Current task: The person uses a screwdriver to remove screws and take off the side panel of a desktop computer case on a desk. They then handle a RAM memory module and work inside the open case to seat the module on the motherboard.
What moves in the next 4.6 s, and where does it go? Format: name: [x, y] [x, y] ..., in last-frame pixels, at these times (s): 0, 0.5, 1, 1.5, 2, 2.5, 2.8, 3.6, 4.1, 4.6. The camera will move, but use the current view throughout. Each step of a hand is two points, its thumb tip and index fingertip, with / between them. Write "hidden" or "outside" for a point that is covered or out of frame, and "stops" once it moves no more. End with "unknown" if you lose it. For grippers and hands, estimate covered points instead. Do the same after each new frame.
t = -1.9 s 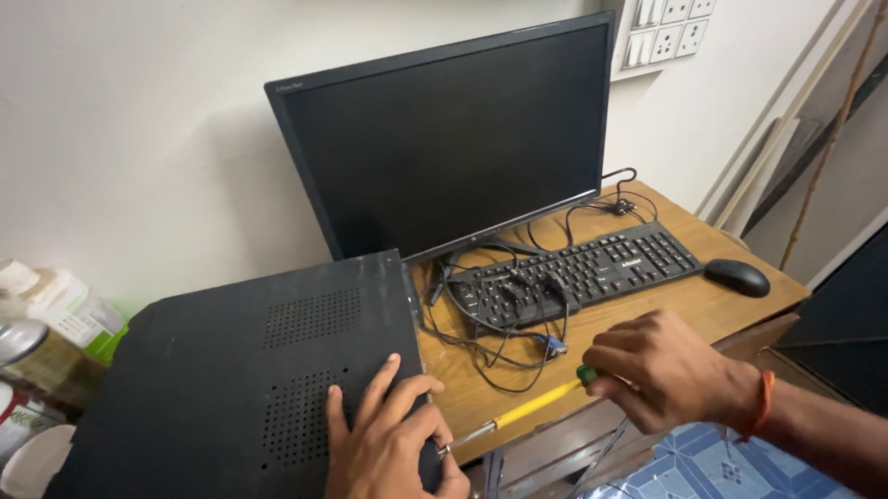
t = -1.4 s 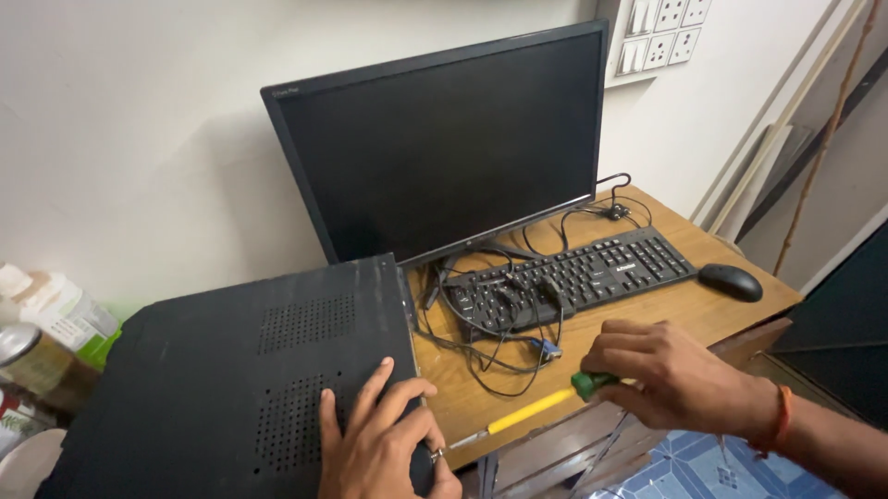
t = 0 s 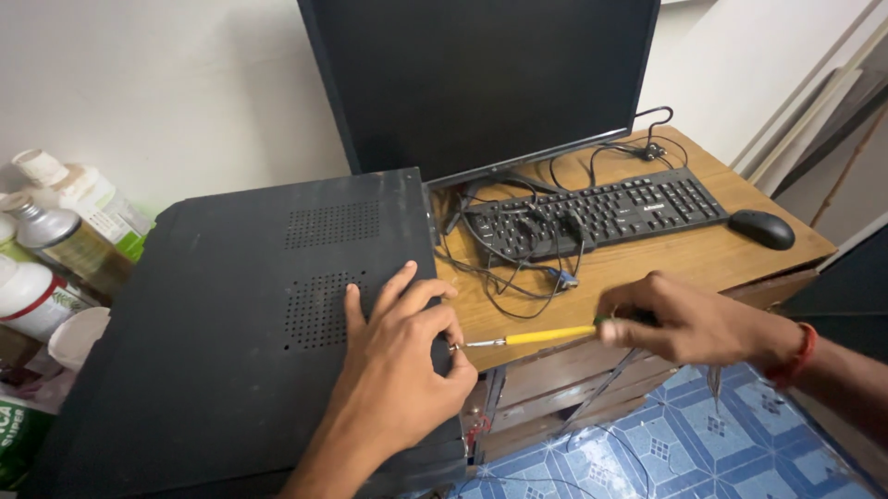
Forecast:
right hand: [623, 339]/[622, 347] [614, 329]/[613, 330] [615, 355]/[621, 337] [612, 346]/[622, 357] [606, 336]/[638, 356] [606, 330]/[640, 360] [608, 321]/[611, 306] [603, 328]/[633, 345] [611, 319]/[620, 332] [609, 341]/[607, 324]

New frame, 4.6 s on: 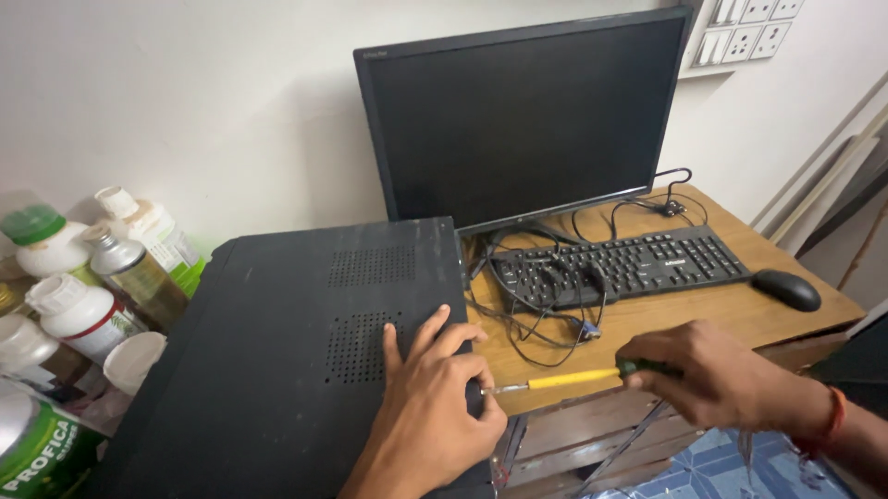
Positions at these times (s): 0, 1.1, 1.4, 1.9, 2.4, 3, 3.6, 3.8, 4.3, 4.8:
yellow screwdriver with green handle: [591, 376] [589, 378] [589, 388] [584, 293] [548, 282] [548, 278] [548, 276] [548, 279] [546, 282] [546, 291]
left hand: [488, 403]/[482, 397] [483, 404]/[482, 398] [477, 411]/[477, 401] [478, 307]/[456, 261] [463, 291]/[436, 243] stops
right hand: [629, 385]/[627, 368] [617, 380]/[603, 373] [616, 391]/[606, 386] [616, 306]/[610, 295] [572, 294]/[562, 267] [574, 292]/[563, 265] [579, 290]/[562, 263] [580, 294]/[563, 264] [577, 297]/[562, 271] [573, 303]/[569, 295]

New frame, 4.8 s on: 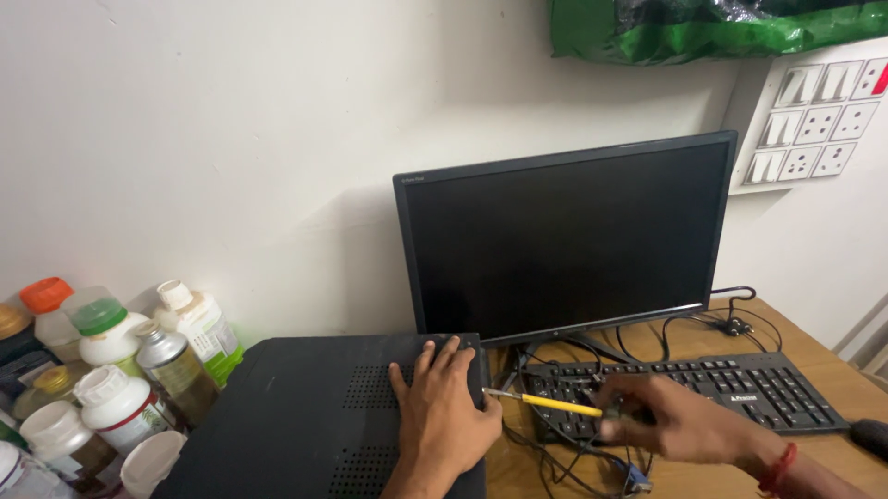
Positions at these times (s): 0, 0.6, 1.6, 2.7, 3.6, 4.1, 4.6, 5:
yellow screwdriver with green handle: [580, 409] [580, 394] [579, 396] [581, 399] [680, 382] outside [852, 391] [849, 380]
left hand: [485, 400]/[462, 348] [485, 401]/[462, 352] [485, 403]/[463, 351] [484, 402]/[461, 350] [482, 399]/[461, 351] [469, 398]/[451, 349] [445, 410]/[432, 357] [479, 400]/[458, 348]
right hand: [610, 429]/[607, 415] [616, 412]/[622, 396] [602, 419]/[596, 391] [603, 394]/[620, 412] [716, 416]/[708, 402] outside outside [855, 413]/[861, 403]

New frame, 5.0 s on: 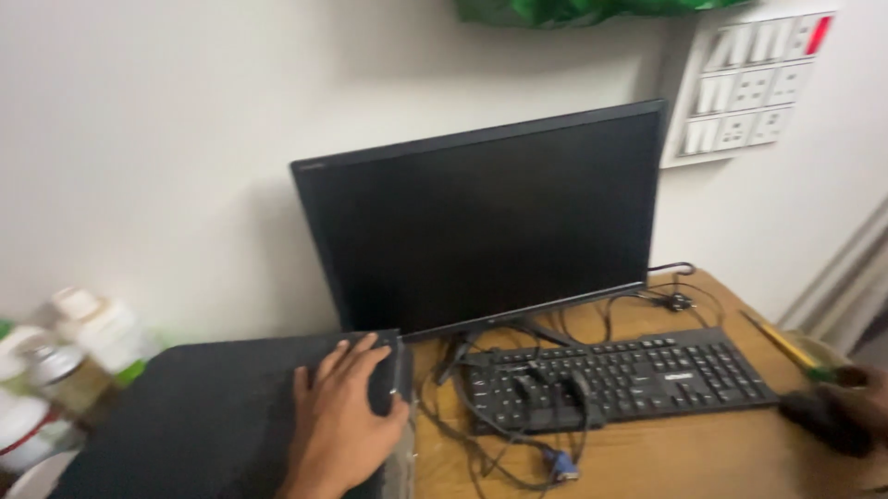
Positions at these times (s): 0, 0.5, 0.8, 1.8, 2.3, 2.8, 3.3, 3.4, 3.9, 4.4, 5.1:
black VGA cable with blue connector: [563, 466] [563, 466] [563, 466] [563, 466] [555, 438] [557, 454] [559, 471] hidden hidden hidden [538, 398]
left hand: [396, 399]/[378, 344] [408, 387]/[389, 339] [409, 386]/[391, 337] [394, 387]/[381, 338] stops

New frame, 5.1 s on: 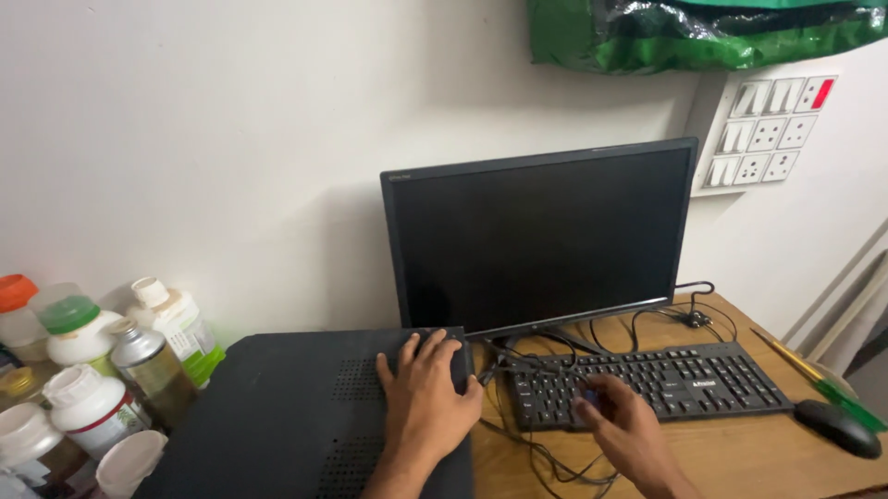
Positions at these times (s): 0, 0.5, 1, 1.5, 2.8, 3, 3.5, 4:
black VGA cable with blue connector: [590, 399] [559, 465] hidden hidden outside outside outside outside
right hand: [578, 402]/[583, 386] [559, 456]/[547, 455] unknown

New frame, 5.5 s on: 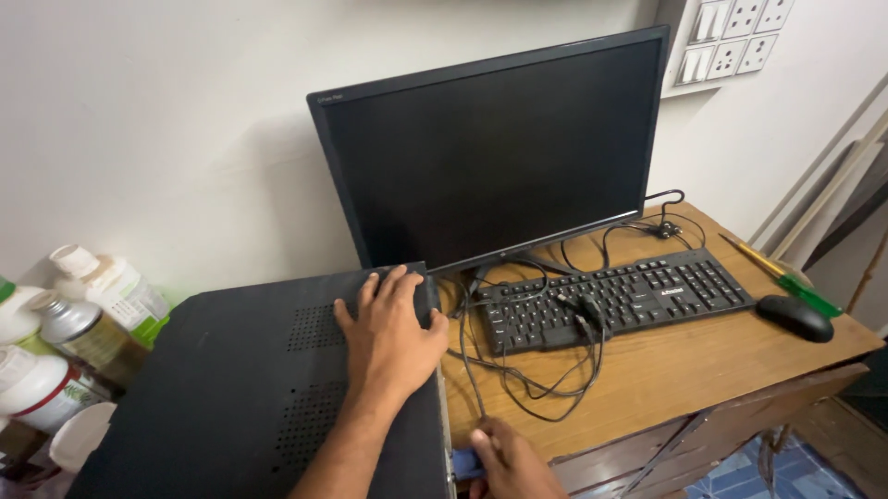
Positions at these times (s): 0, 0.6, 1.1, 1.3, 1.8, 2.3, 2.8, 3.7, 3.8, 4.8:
yellow screwdriver with green handle: [769, 268] [769, 268] [769, 268] [769, 268] [769, 268] [769, 268] [769, 268] [795, 234] [752, 227] [551, 305]
black VGA cable with blue connector: [466, 463] [462, 461] [461, 463] [460, 464] [461, 463] [461, 468] [490, 397] stops
left hand: [434, 317]/[413, 274] [433, 314]/[412, 270] [432, 314]/[411, 274] [433, 315]/[411, 271] [432, 316]/[410, 275] [427, 313]/[411, 276] [417, 312]/[417, 290] [433, 335]/[421, 294] [436, 338]/[422, 292] [428, 340]/[427, 328]
right hand: [473, 437]/[476, 443] [481, 460]/[483, 485] [481, 458]/[485, 484] [482, 453]/[488, 491] [483, 456]/[483, 483] [499, 447]/[500, 468] [649, 339]/[641, 342] [776, 251]/[772, 265] [754, 266]/[742, 274] [557, 325]/[549, 319]

